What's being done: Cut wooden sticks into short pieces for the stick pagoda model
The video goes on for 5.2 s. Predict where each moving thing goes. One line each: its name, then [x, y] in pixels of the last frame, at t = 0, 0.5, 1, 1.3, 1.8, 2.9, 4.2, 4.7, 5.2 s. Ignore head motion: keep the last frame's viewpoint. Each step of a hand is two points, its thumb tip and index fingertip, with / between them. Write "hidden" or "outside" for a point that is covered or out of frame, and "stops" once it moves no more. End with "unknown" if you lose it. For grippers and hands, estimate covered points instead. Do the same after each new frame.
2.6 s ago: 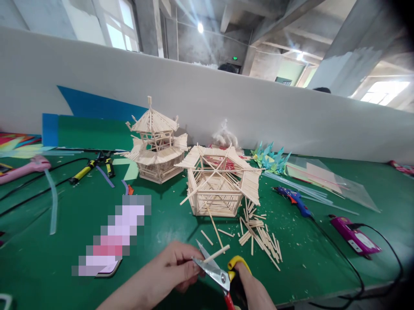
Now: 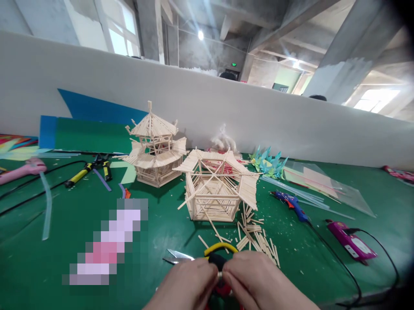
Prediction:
wooden stick: [218, 275] [212, 239] [208, 237] [194, 239] [186, 237] [190, 252] [204, 235] [206, 238] [208, 241]
short wooden stick piece: hidden [241, 229] [236, 230] [235, 226] [234, 225] [232, 235] [210, 225] [215, 227] [213, 230]
left hand: [216, 281]/[215, 298] [221, 229]/[223, 244] [217, 218]/[220, 221] [205, 219]/[209, 222] [199, 219]/[203, 223] [200, 228]/[202, 231] [211, 226]/[213, 232] unknown
right hand: [226, 276]/[231, 297] [243, 226]/[238, 236] [239, 229]/[232, 225] [239, 229]/[233, 222] [237, 232]/[232, 223] [237, 242]/[232, 239] [209, 226]/[206, 226] [216, 228]/[212, 229] [213, 228]/[209, 230]

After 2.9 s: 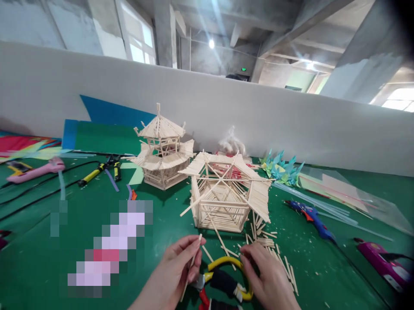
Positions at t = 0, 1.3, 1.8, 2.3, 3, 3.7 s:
wooden stick: [191, 266] [209, 247] [210, 251] [212, 255] [214, 259] [215, 255]
short wooden stick piece: [241, 248] [216, 236] [221, 238] [219, 242] [220, 241] [219, 238]
left hand: [204, 238]/[207, 242] [216, 237]/[218, 243] unknown
right hand: [246, 257]/[240, 253] [214, 236]/[211, 236] [221, 239]/[217, 240] [218, 240]/[214, 241] [219, 229]/[221, 242] [221, 222]/[223, 234]

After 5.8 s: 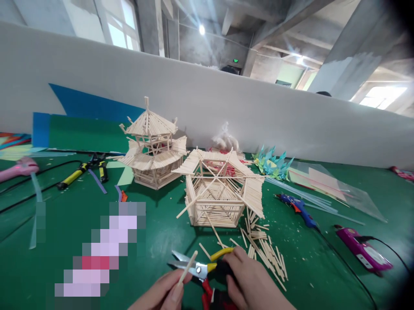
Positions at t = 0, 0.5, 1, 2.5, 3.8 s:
red and yellow handled scissors: [206, 271] [242, 270] [233, 274] [231, 280] [231, 276]
wooden stick: hidden hidden [197, 243] [212, 253] [213, 254]
right hand: [233, 281]/[221, 267] [249, 289]/[237, 277] [238, 302]/[234, 259] [235, 298]/[230, 275] [234, 289]/[230, 271]

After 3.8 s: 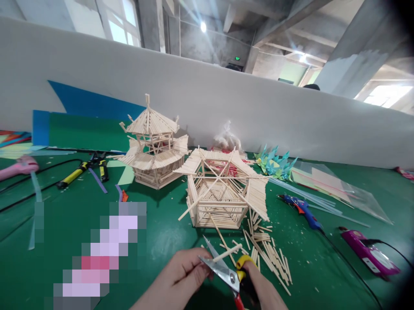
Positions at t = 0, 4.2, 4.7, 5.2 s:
red and yellow handled scissors: [235, 281] [262, 255] stops

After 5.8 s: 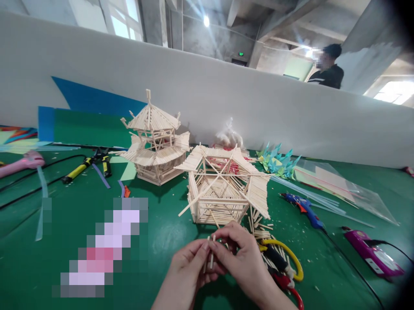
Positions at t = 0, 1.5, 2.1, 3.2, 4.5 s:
wooden stick: [207, 255] [209, 250] [210, 252] [209, 249] [195, 254]
short wooden stick piece: [212, 252] [212, 246] [212, 253] [212, 251] [219, 240]
left hand: [217, 243]/[222, 248] [220, 249]/[223, 258] [219, 246]/[225, 258] [218, 242]/[224, 254] [202, 245]/[208, 247]
right hand: [213, 242]/[210, 242] [213, 240]/[211, 247] [213, 241]/[210, 248] [211, 238]/[210, 245] [216, 225]/[219, 235]

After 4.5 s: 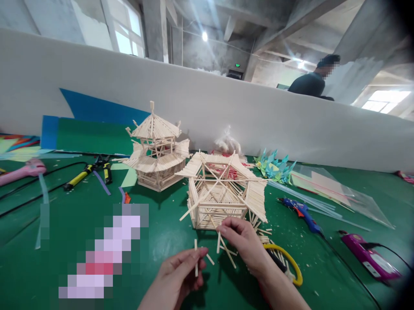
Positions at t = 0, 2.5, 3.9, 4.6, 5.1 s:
wooden stick: [196, 257] [188, 261] [179, 273] [192, 262] [190, 258]
short wooden stick piece: [219, 242] [205, 263] hidden hidden hidden
left hand: [202, 248]/[209, 251] [192, 251]/[195, 265] [186, 262]/[188, 276] [214, 253]/[211, 269] [211, 255]/[201, 270]
right hand: [216, 228]/[219, 239] [236, 288]/[227, 277] [203, 266]/[198, 261] [207, 248]/[205, 241] [201, 249]/[204, 260]

